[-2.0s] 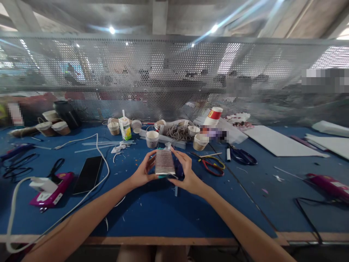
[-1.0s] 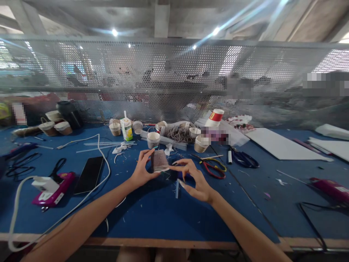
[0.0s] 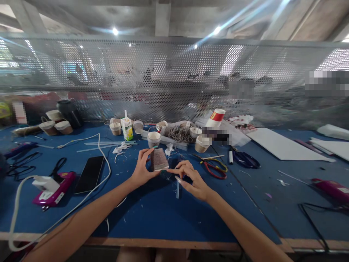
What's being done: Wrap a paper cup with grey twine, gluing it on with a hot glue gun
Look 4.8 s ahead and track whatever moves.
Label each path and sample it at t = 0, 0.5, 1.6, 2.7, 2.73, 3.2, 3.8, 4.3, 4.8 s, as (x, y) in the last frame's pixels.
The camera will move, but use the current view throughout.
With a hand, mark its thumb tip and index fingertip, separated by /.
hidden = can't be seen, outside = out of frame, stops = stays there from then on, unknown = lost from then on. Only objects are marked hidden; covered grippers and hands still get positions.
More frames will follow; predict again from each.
blue hot glue gun: (180, 170) (180, 170) (187, 168) (185, 172) (185, 172) (188, 170) (182, 170) (179, 177) (179, 177)
left hand: (172, 169)/(167, 149) (171, 168)/(164, 151) stops
right hand: (192, 178)/(196, 180) (194, 170)/(200, 158) (194, 173)/(196, 174) (192, 176)/(199, 179) (192, 175)/(199, 179) (194, 173)/(200, 175) (196, 176)/(197, 161) (188, 183)/(186, 178) (193, 169)/(194, 172)

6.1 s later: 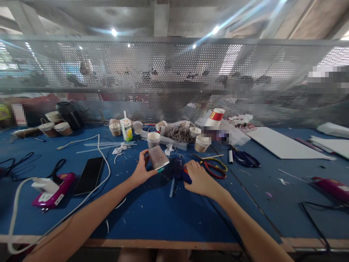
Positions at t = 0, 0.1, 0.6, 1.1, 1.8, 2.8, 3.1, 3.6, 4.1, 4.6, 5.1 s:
twine-wrapped paper cup: (158, 158) (158, 158) (153, 160) (152, 160) (153, 164) (152, 163) (152, 163) (151, 160) (141, 154) (153, 163) (152, 162)
blue hot glue gun: (180, 172) (180, 173) (179, 172) (178, 175) (178, 175) (178, 175) (178, 175) (178, 175) (178, 175) (177, 172) (187, 164)
strand of grey twine: hidden hidden hidden hidden hidden (169, 139) (158, 145) (163, 147) (161, 149) (164, 154) (167, 160)
left hand: (173, 168)/(163, 150) (172, 168)/(163, 147) (165, 168)/(158, 148) (165, 164)/(157, 144) (170, 152)/(171, 143) (175, 144)/(173, 138) (168, 144)/(166, 138) (168, 160)/(160, 143) (154, 151)/(150, 140) (170, 174)/(165, 151) (168, 171)/(159, 147)
right hand: (200, 179)/(198, 171) (200, 177)/(197, 173) (196, 178)/(198, 173) (194, 145)/(196, 147) (193, 134)/(190, 139) (182, 137)/(184, 139) (171, 145)/(176, 151) (174, 142)/(178, 149) (176, 149)/(177, 150) (196, 179)/(194, 171) (191, 169)/(192, 171)

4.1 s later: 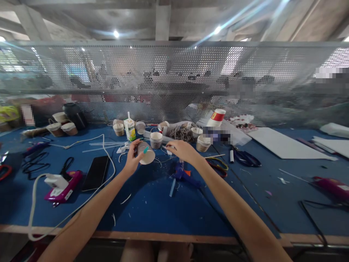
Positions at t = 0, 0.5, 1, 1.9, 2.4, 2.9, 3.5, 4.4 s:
twine-wrapped paper cup: (145, 153) (157, 162) (155, 161) (155, 160) stops
blue hot glue gun: (181, 173) (180, 171) (190, 163) (183, 173) (182, 174) (183, 174) stops
strand of grey twine: (164, 148) (167, 153) (170, 158) (170, 158) (170, 158) (170, 158) hidden hidden
left hand: (157, 150)/(153, 140) (173, 173)/(168, 150) (171, 170)/(162, 147) (170, 167)/(161, 146) (169, 164)/(159, 146) stops
right hand: (179, 148)/(179, 149) (198, 178)/(196, 171) (193, 168)/(194, 170) (187, 176)/(192, 181) (186, 178)/(192, 183) (187, 176)/(193, 181) (186, 178)/(194, 182) (186, 174)/(192, 179)

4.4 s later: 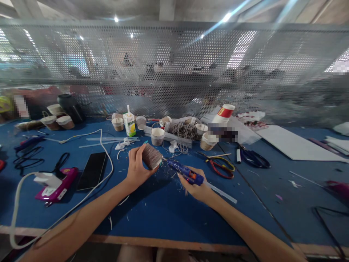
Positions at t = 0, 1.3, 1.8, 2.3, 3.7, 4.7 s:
twine-wrapped paper cup: (153, 157) (145, 149) (150, 151) (157, 159) stops
blue hot glue gun: (185, 172) (191, 181) stops
strand of grey twine: hidden (159, 156) (164, 146) (176, 148) (163, 147) hidden
left hand: (168, 162)/(158, 144) (161, 154)/(149, 139) (164, 157)/(155, 140) (170, 165)/(169, 149) (172, 166)/(167, 145) (166, 158)/(167, 147)
right hand: (189, 174)/(195, 180) (177, 160)/(178, 159) (179, 144)/(178, 147) (187, 143)/(191, 152) (175, 149)/(173, 145) (172, 155)/(166, 151)

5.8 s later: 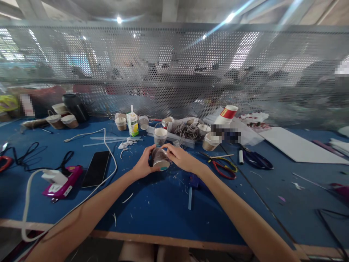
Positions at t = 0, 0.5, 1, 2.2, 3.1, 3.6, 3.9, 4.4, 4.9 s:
twine-wrapped paper cup: (160, 159) (162, 160) (161, 159) (161, 159) (143, 145) (159, 157) stops
blue hot glue gun: (194, 180) (194, 180) (194, 180) (194, 180) (197, 175) (194, 172) (205, 163) (193, 173) (191, 173)
strand of grey twine: (166, 153) (174, 158) (174, 158) (174, 158) hidden hidden hidden hidden hidden
left hand: (174, 167)/(168, 146) (176, 170)/(173, 148) (175, 168)/(170, 147) (175, 168)/(170, 147) (155, 147)/(143, 135) (173, 164)/(169, 146) (172, 164)/(167, 145) (174, 166)/(169, 146) (174, 166)/(170, 147)
right hand: (178, 151)/(173, 150) (195, 162)/(194, 162) (193, 180)/(189, 183) (193, 184)/(188, 185) (205, 179)/(214, 171) (209, 180)/(208, 177) (206, 169)/(207, 173) (195, 178)/(202, 182) (196, 179)/(203, 183)

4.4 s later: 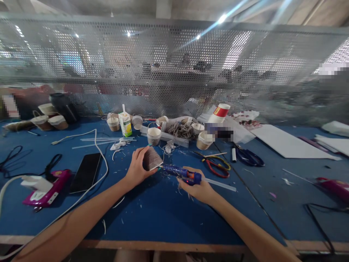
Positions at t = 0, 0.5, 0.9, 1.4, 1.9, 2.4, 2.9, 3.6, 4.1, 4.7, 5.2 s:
blue hot glue gun: (184, 173) (183, 173) (183, 173) (191, 170) (184, 178) stops
right hand: (189, 178)/(195, 182) (190, 178)/(197, 182) (191, 180)/(199, 183) (196, 171)/(205, 175) (203, 179)/(201, 170) (185, 191)/(184, 186) (188, 184)/(186, 180) (189, 184)/(180, 178) (185, 189)/(186, 192) (187, 195)/(181, 194) (186, 178)/(179, 162)

